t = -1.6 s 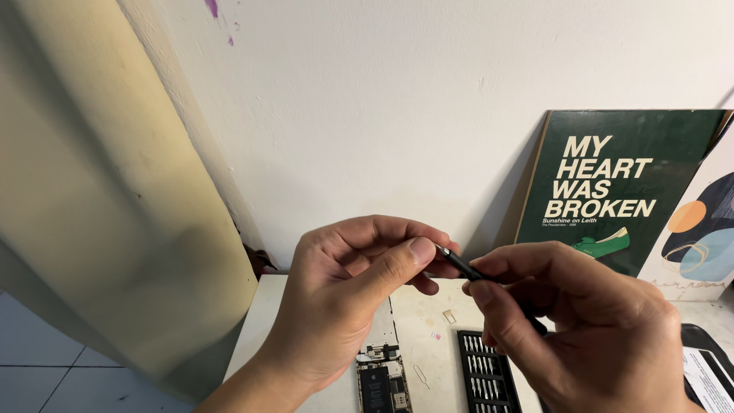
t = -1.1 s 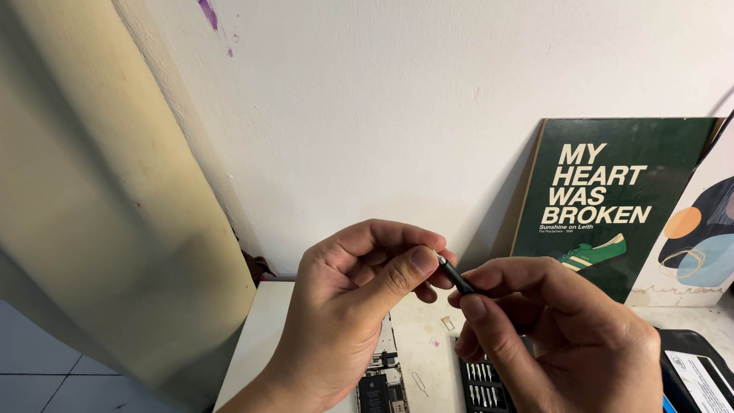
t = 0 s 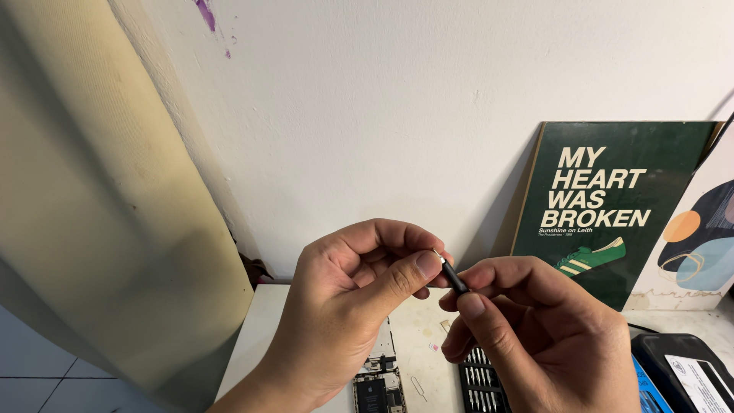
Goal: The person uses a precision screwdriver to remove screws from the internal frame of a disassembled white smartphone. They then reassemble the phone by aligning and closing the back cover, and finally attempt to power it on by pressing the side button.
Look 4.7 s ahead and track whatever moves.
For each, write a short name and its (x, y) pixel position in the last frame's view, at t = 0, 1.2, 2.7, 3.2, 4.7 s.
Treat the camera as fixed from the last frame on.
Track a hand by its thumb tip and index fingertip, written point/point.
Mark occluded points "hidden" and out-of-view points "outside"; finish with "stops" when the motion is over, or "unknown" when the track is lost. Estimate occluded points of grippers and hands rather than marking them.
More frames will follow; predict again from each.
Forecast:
black precision screwdriver: (463, 291) (462, 295) (411, 359) (407, 353) (401, 338)
left hand: (431, 258)/(440, 255) (418, 267)/(425, 252) (381, 361)/(381, 364) (395, 369)/(388, 369) (389, 371)/(385, 372)
right hand: (472, 303)/(472, 287) (473, 305)/(472, 293) (415, 369)/(408, 362) (407, 365)/(402, 361) (398, 354)/(399, 345)

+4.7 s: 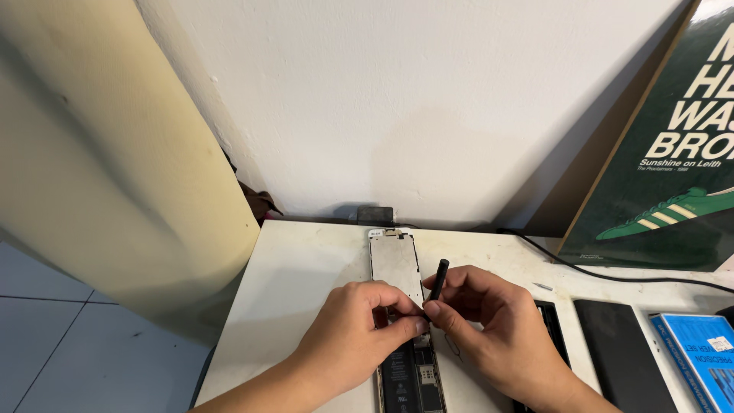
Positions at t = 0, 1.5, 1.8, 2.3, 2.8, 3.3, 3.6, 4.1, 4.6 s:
black precision screwdriver: (436, 289) (432, 300) (431, 301) (431, 301) (429, 310) (427, 307) (426, 308) (427, 317) (430, 311)
left hand: (421, 326)/(414, 327) (416, 332)/(412, 326) (416, 331)/(412, 325) (415, 331)/(411, 325) (411, 299)/(408, 279) (434, 311)/(431, 297) (426, 317)/(413, 280) (432, 329)/(423, 291) (427, 316)/(429, 298)
right hand: (431, 307)/(431, 297) (432, 320)/(432, 306) (431, 320)/(433, 308) (432, 322)/(436, 311) (421, 330)/(435, 313) (426, 336)/(435, 303) (467, 313)/(445, 275) (439, 323)/(431, 299) (439, 319)/(435, 297)

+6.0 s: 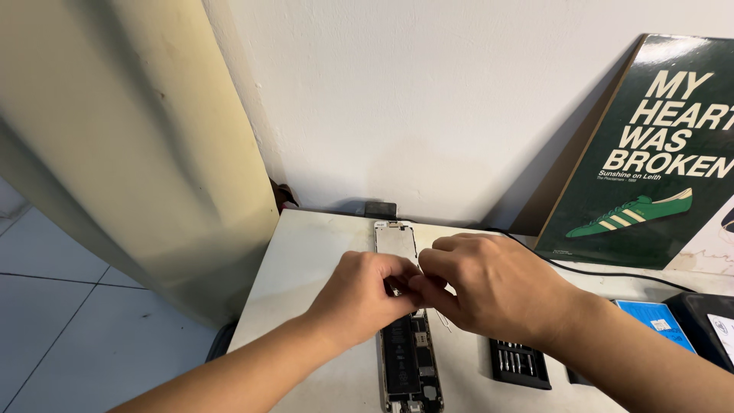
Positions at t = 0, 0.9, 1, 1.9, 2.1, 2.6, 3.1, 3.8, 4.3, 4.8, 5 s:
left hand: (424, 297)/(421, 286) (422, 299)/(419, 288) (423, 299)/(418, 288) (381, 321)/(403, 312) (383, 319)/(403, 311) (382, 317)/(407, 311) (382, 315)/(403, 308) (385, 317)/(409, 305) (385, 318)/(409, 308) (385, 316)/(413, 305) (384, 316)/(416, 301)
right hand: (415, 289)/(437, 282) (424, 293)/(433, 279) (421, 296)/(433, 280) (430, 293)/(439, 284) (418, 293)/(444, 289) (427, 287)/(481, 300) (415, 285)/(442, 280) (425, 298)/(449, 287) (436, 298)/(449, 285) (427, 301)/(452, 291) (419, 302)/(453, 297)

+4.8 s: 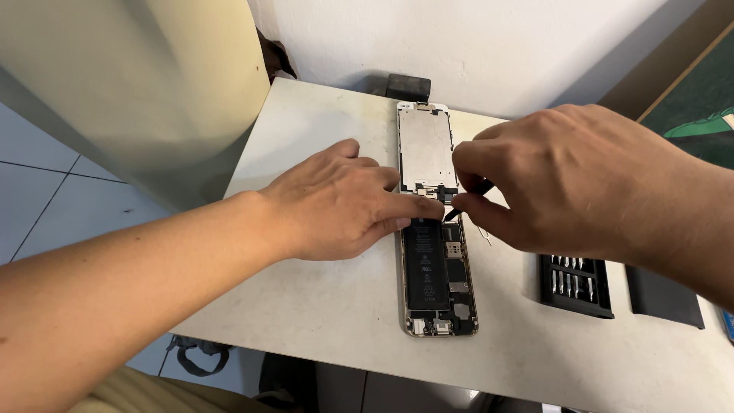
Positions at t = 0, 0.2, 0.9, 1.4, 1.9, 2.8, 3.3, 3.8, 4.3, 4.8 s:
black precision screwdriver: (471, 197) (469, 201) (470, 197) (466, 196) (469, 192) (468, 194) (471, 196) (470, 194) (471, 198) (539, 198)
right hand: (467, 206)/(500, 196) (456, 208)/(503, 203) (467, 207)/(503, 194) (472, 213)/(495, 195) (463, 209)/(493, 191) (464, 201)/(502, 194) (471, 210)/(505, 191) (469, 205)/(505, 193) (461, 208)/(505, 207) (530, 214)/(525, 201)

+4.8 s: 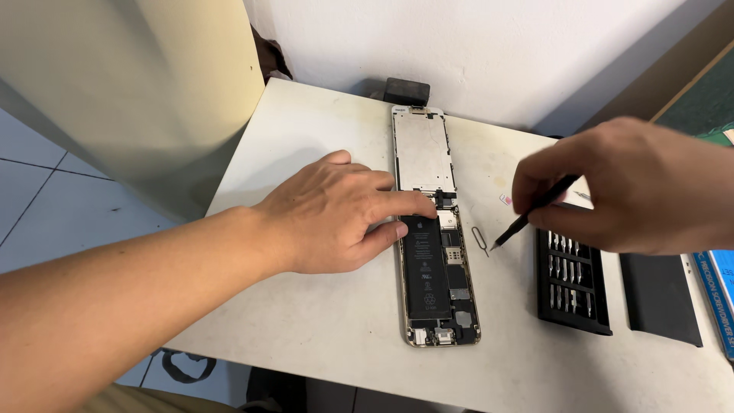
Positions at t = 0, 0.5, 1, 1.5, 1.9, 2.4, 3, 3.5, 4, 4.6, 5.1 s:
black precision screwdriver: (536, 209) (502, 235) (515, 244) stops
left hand: (400, 232)/(430, 215) (402, 234)/(431, 221) (401, 234)/(429, 224) (400, 235)/(427, 224) (405, 234)/(418, 221) (407, 235)/(415, 224) stops
right hand: (526, 224)/(520, 211) (513, 233)/(495, 229) (503, 245)/(453, 228) (498, 244)/(456, 229) (515, 259)/(459, 231) (465, 218)/(491, 223) (450, 226)/(475, 232) (447, 228)/(475, 232) (445, 227)/(470, 232) (439, 232)/(461, 218) (441, 228)/(462, 217)

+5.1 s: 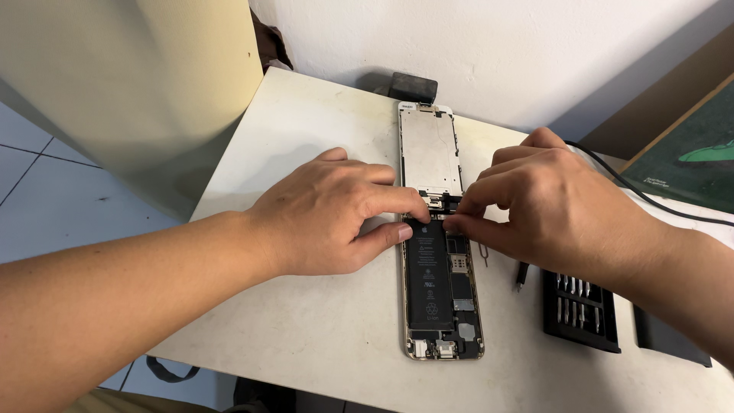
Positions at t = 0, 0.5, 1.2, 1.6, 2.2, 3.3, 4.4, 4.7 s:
black precision screwdriver: (526, 257) (526, 257) (513, 203) (487, 205) (476, 209) (465, 212) (503, 176) (501, 171)
left hand: (407, 240)/(419, 226) (408, 241)/(417, 228) (404, 237)/(429, 227) (401, 232)/(435, 230) (402, 233)/(435, 230) (400, 233)/(435, 228) (406, 236)/(429, 225) (418, 249)/(407, 234)
right hand: (449, 230)/(471, 220) (516, 226)/(498, 213) (509, 225)/(491, 208) (480, 229)/(471, 211) (476, 229)/(459, 216) (473, 228)/(455, 219) (485, 189)/(500, 187) (462, 227)/(489, 197)

